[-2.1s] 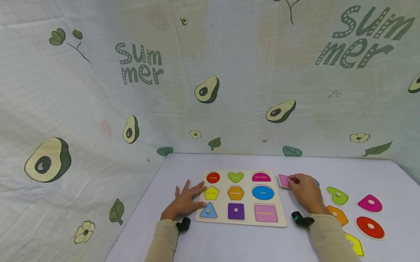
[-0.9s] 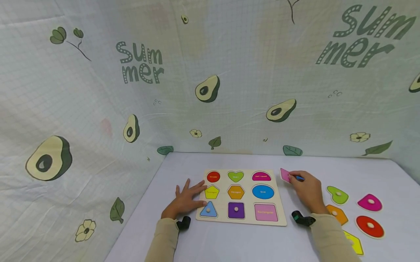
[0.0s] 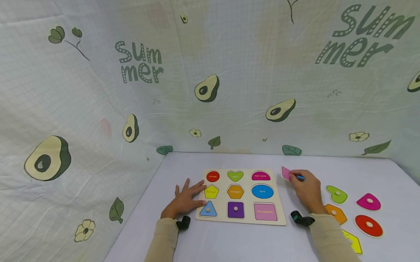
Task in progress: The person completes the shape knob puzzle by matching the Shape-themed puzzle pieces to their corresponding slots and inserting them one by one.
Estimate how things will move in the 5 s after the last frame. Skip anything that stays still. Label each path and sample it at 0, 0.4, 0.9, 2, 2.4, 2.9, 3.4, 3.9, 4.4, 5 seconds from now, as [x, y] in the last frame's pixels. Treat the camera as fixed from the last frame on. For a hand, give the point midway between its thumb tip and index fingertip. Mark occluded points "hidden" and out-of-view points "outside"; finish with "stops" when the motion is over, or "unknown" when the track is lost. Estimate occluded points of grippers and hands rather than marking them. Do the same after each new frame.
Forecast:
pink rectangle puzzle piece: [290, 175] [287, 175] [281, 178] [276, 191] [274, 195] [271, 201] [270, 208] [269, 209] stops
right hand: [295, 175] [291, 175] [285, 178] [279, 191] [276, 197] [271, 203] [269, 209] [268, 210] [267, 211] [265, 212]

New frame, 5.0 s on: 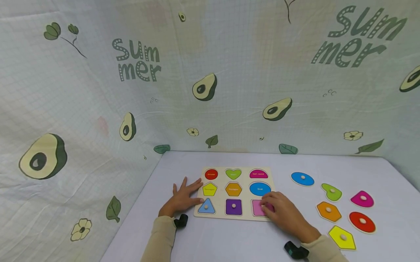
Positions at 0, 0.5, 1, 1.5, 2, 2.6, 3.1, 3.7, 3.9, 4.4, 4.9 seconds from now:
right hand: [262, 210] [264, 208] [282, 208] [301, 214] [322, 217] [333, 222] [339, 224] [344, 233] [345, 236] [344, 241] [343, 240]

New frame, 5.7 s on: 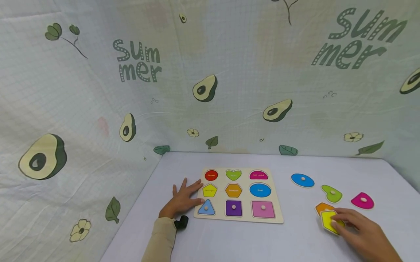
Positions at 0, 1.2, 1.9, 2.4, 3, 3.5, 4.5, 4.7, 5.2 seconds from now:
yellow pentagon puzzle piece: [333, 223] [303, 201] [289, 195] [277, 193] [265, 191] [256, 191] [240, 188] [238, 188] [231, 186]
right hand: [336, 225] [305, 204] [291, 198] [279, 194] [268, 193] [257, 193] [241, 189] [240, 189] [232, 188]

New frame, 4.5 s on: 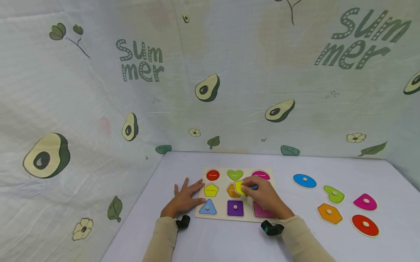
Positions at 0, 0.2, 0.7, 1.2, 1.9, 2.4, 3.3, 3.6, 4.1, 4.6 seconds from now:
yellow pentagon puzzle piece: [242, 188] [240, 188] [233, 186] [224, 187] [216, 189] [212, 190] stops
right hand: [243, 190] [242, 189] [233, 188] [225, 189] [216, 191] [212, 193] stops

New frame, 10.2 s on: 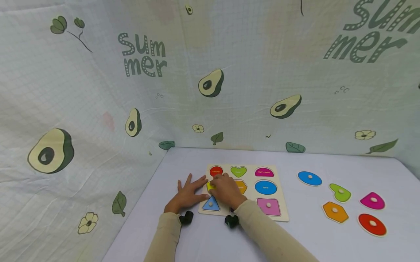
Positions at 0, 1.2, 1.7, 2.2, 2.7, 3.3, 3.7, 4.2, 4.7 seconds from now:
right hand: [210, 190] [223, 188] [237, 185] [256, 181] [274, 185] [298, 185] [312, 189] [326, 195] [337, 205]

